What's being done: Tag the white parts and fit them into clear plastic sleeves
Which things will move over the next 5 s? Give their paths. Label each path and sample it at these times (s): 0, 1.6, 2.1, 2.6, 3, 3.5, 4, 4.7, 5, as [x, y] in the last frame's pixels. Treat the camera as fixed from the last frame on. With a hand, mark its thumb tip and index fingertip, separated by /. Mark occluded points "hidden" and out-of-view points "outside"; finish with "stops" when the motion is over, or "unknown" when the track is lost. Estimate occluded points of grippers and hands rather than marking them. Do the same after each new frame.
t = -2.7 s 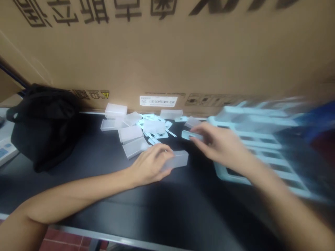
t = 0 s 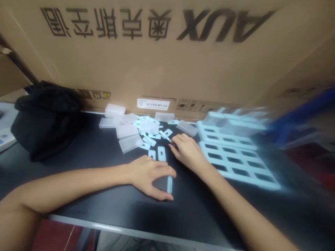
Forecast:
clear plastic sleeve: [161, 183] [166, 160] [248, 133] [247, 137] [247, 139] [249, 143] hidden hidden hidden
pale blue slotted lid: [170, 184] [167, 153] hidden hidden hidden hidden hidden hidden hidden
pale blue handle stick: [167, 138] [170, 146] hidden hidden hidden hidden hidden hidden hidden
clear plastic sleeve: [187, 128] [187, 128] [187, 128] [187, 128] [187, 128] [187, 128] [184, 127] [193, 137] [185, 152]
pale blue slotted lid: hidden hidden hidden hidden hidden hidden [161, 158] [169, 166] [166, 162]
left hand: [172, 202]/[172, 176] [160, 162]/[162, 145] [159, 160]/[165, 160] [158, 166]/[163, 165] [158, 166]/[162, 166] [159, 166]/[162, 166] [162, 175]/[168, 183] [165, 173]/[171, 172] [165, 167]/[166, 158]
right hand: [172, 144]/[171, 146] [162, 160]/[165, 145] [231, 131]/[246, 120] unknown

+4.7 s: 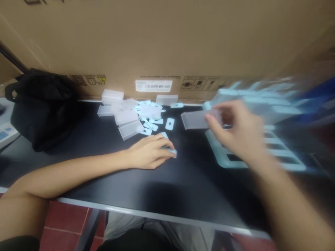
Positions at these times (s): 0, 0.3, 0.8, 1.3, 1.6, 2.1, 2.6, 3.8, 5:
clear plastic sleeve: [198, 119] [188, 136] [171, 142] [167, 142] [168, 143] [147, 144] [159, 147] [168, 141] [228, 109]
pale blue slotted lid: [171, 151] [168, 147] [162, 147] [162, 147] [162, 147] [159, 140] [168, 140] [173, 134] [236, 101]
pale blue handle stick: hidden hidden hidden hidden hidden [161, 113] [169, 95] [175, 125] [243, 100]
left hand: [167, 157]/[173, 157] [166, 152]/[167, 143] [166, 152]/[164, 140] [166, 151]/[162, 142] [165, 152]/[162, 141] [160, 146]/[153, 133] [166, 152]/[166, 140] [167, 152]/[169, 125] [156, 160]/[159, 161]
right hand: [206, 118]/[212, 114] [193, 134]/[203, 128] [179, 141]/[176, 141] [175, 142]/[177, 146] [176, 142]/[177, 143] [165, 114]/[161, 112] [172, 105]/[171, 105] [167, 141]/[170, 127] [225, 104]/[234, 99]

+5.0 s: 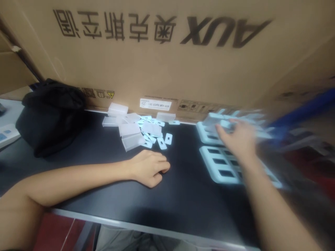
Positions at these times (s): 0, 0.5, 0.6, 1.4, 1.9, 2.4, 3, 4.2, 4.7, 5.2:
clear plastic sleeve: [166, 116] [166, 116] [166, 116] [166, 116] [166, 116] [166, 116] [166, 116] [174, 130] [185, 150] [175, 155]
pale blue slotted lid: [162, 143] [162, 143] [162, 143] [162, 143] [162, 143] [162, 143] [162, 143] hidden [171, 163] [168, 163]
left hand: [157, 173]/[160, 174] [157, 174]/[161, 173] [156, 176]/[161, 174] [162, 172]/[168, 173] [163, 174]/[168, 179] [161, 174]/[163, 176] [163, 164]/[163, 164] [167, 165]/[171, 152] [165, 166]/[167, 162] [166, 166]/[165, 154]
right hand: [217, 126]/[223, 123] [214, 124]/[236, 114] [214, 124]/[236, 113] [213, 122]/[226, 116] [206, 128]/[223, 116] [205, 129]/[220, 115] [178, 143]/[170, 132] [174, 134]/[176, 132] [186, 156]/[190, 154] [178, 162]/[171, 141]

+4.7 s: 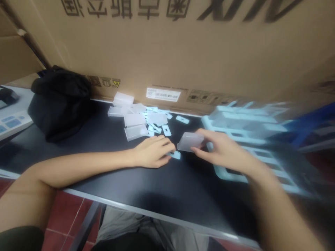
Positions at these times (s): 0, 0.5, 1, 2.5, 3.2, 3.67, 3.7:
clear plastic sleeve: [191, 142] [179, 146] [174, 148] [184, 160] [160, 156] hidden hidden
pale blue slotted lid: [175, 154] [171, 154] [168, 153] [168, 160] [165, 162] [170, 152] [170, 151]
pale blue handle stick: hidden hidden hidden [156, 126] [183, 118] [198, 136] [197, 134]
left hand: [169, 157]/[171, 153] [169, 157]/[170, 145] [169, 157]/[167, 149] [168, 171]/[177, 162] [172, 179]/[169, 162] [184, 169]/[164, 148] [184, 168]/[164, 145]
right hand: [192, 147]/[196, 146] [182, 153]/[177, 132] [180, 156]/[166, 139] [158, 127]/[158, 126] [174, 127]/[180, 115] [184, 143]/[196, 124] [185, 143]/[197, 124]

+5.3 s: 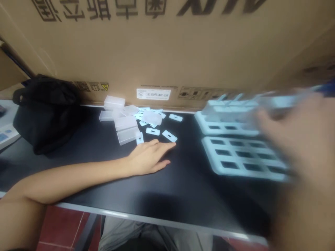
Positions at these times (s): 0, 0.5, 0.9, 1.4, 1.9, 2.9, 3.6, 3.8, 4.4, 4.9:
clear plastic sleeve: [268, 105] [261, 111] [256, 116] [251, 121] [245, 122] [237, 122] [234, 122] [234, 122] [234, 121] [232, 120]
pale blue slotted lid: [285, 102] hidden hidden hidden hidden [248, 118] hidden hidden hidden [242, 118]
pale blue handle stick: [306, 93] hidden hidden hidden hidden hidden [261, 119] [262, 119] [262, 117] [259, 115]
left hand: [167, 161]/[174, 144] [166, 160]/[170, 150] [166, 160]/[170, 150] [164, 159]/[169, 152] [165, 159]/[167, 154] [165, 159]/[164, 156] stops

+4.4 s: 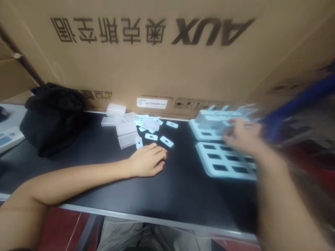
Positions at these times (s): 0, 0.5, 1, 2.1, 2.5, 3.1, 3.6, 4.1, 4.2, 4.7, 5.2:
clear plastic sleeve: [150, 123] [150, 123] [150, 123] [158, 123] [164, 126] [191, 121] [192, 135] [185, 144] [183, 146] [172, 152] [170, 152]
pale blue slotted lid: [167, 141] [167, 141] [167, 141] [167, 141] [167, 141] [167, 141] [169, 142] [168, 158] [168, 158] [165, 158] [165, 158]
left hand: [163, 162]/[163, 160] [163, 163]/[163, 160] [163, 163]/[163, 160] [149, 124]/[152, 115] [159, 120]/[154, 120] [182, 121]/[176, 123] [167, 149]/[165, 148] [165, 163]/[168, 152] stops
right hand: [223, 135]/[225, 123] [220, 130]/[226, 122] [218, 134]/[225, 123] [187, 138]/[186, 137] [185, 138]/[185, 137] [187, 130]/[192, 121] [192, 133]/[197, 133] [189, 144]/[184, 134] [187, 147]/[182, 138] [177, 154]/[176, 151] [176, 159]/[178, 155]

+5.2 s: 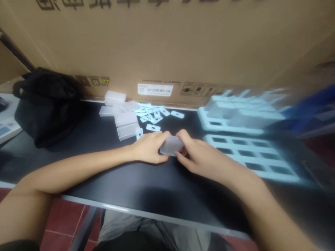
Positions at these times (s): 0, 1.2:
clear plastic sleeve: [172, 145] [177, 152]
pale blue slotted lid: [166, 151] [175, 159]
left hand: [168, 155]/[168, 143] [174, 159]/[182, 145]
right hand: [179, 152]/[181, 149] [154, 116]/[149, 116]

